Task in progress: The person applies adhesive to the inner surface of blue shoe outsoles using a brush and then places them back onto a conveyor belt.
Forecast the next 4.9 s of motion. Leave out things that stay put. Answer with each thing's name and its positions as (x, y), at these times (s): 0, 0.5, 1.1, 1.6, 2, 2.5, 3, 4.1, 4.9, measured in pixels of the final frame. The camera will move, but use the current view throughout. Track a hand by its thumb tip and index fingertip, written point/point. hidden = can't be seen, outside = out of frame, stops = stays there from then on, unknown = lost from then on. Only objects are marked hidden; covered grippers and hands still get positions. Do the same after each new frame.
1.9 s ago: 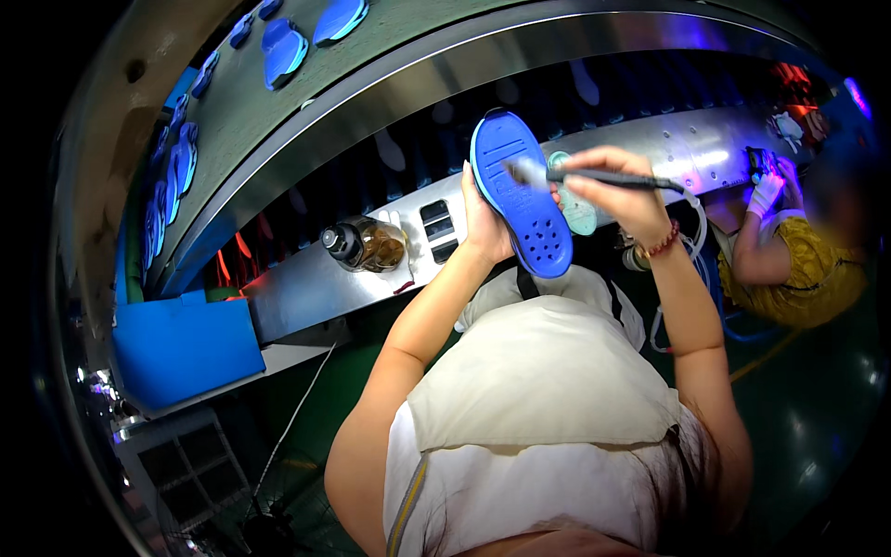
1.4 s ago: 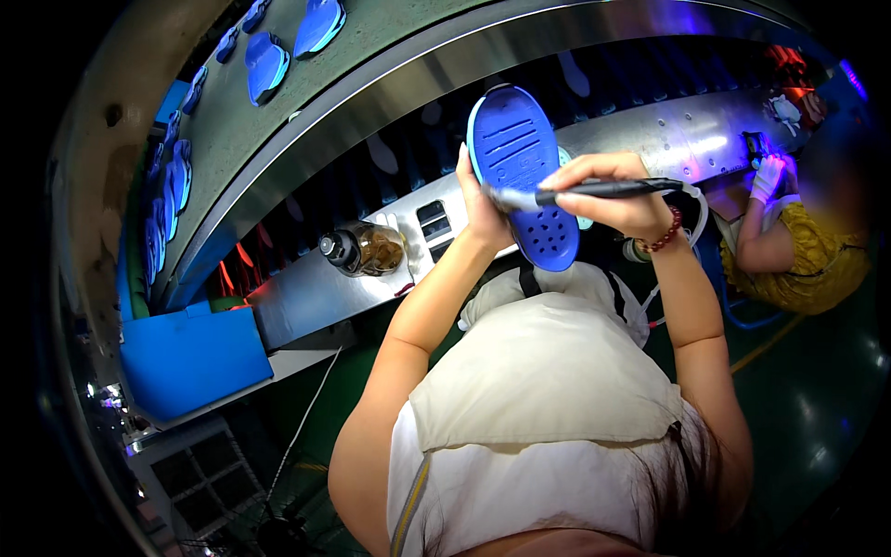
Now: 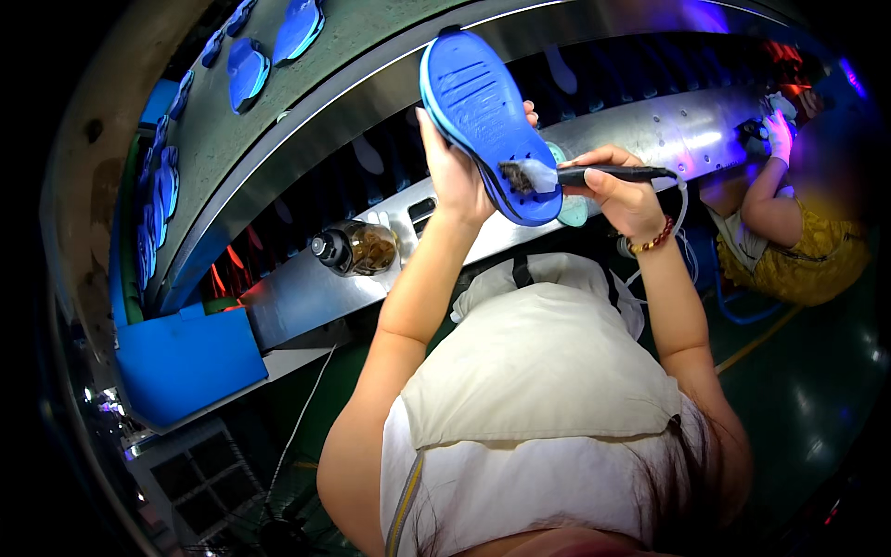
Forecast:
black-handled glue brush with tube: (585, 175) (582, 221) (595, 208) (582, 192) (562, 242) (566, 186) (557, 182) (585, 199) (552, 129)
blue shoe outsole: (490, 125) (555, 158) (524, 175) (477, 143) (479, 161) (468, 146) (488, 111) (536, 176) (516, 157)
left hand: (419, 113)/(507, 90) (509, 138)/(539, 159) (468, 141)/(499, 163) (379, 118)/(460, 101) (406, 132)/(482, 110) (386, 121)/(470, 93) (440, 111)/(494, 92) (519, 142)/(542, 152) (508, 137)/(526, 133)
right hand: (590, 173)/(576, 161) (567, 239)/(553, 223) (584, 225)/(570, 210) (581, 203)/(569, 181) (539, 244)/(531, 234) (556, 200)/(544, 183) (549, 189)/(539, 173) (579, 214)/(560, 206) (522, 131)/(532, 146)

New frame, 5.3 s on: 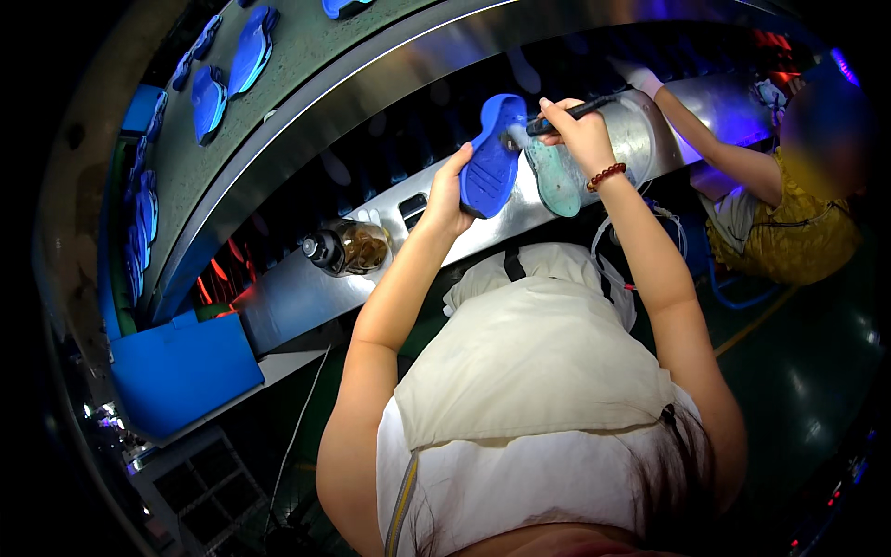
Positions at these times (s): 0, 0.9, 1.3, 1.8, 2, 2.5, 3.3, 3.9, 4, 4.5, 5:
black-handled glue brush with tube: (554, 120) (645, 136) (596, 151) (606, 163) (604, 166) (590, 152) (579, 136) (534, 167) (548, 195) (569, 170) (576, 190)
blue shoe outsole: (493, 156) (497, 148) outside outside outside outside outside hidden hidden hidden hidden
blue shoe outsole: hidden outside outside outside outside outside (519, 153) (495, 156) (478, 161) (512, 169) (493, 148)
left hand: (470, 146)/(495, 146) (460, 130)/(494, 130) outside outside outside (503, 45)/(484, 27) (454, 131)/(533, 130) (445, 144)/(498, 125) (425, 150)/(487, 135) (445, 142)/(521, 131) (417, 137)/(510, 115)
right hand: (544, 103)/(543, 120) (678, 152)/(655, 134) (631, 154)/(606, 146) (613, 163)/(602, 151) (601, 170)/(594, 154) (583, 152)/(577, 142) (588, 134)/(577, 121) (515, 169)/(510, 151) (535, 205)/(526, 192) (563, 178)/(549, 164) (564, 204)/(554, 190)

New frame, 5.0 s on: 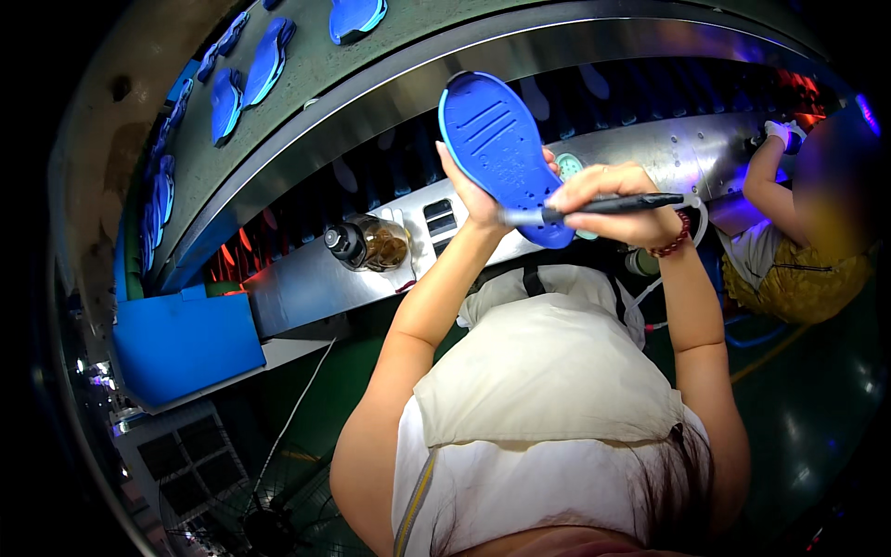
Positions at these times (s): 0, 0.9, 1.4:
black-handled glue brush with tube: (588, 207) (584, 178) (619, 236)
blue shoe outsole: (504, 156) (535, 113) (571, 175)
left hand: (432, 141)/(527, 126) (477, 130)/(543, 117) (530, 152)/(555, 170)
right hand: (574, 221)/(565, 206) (594, 182)/(582, 170) (607, 258)/(593, 246)

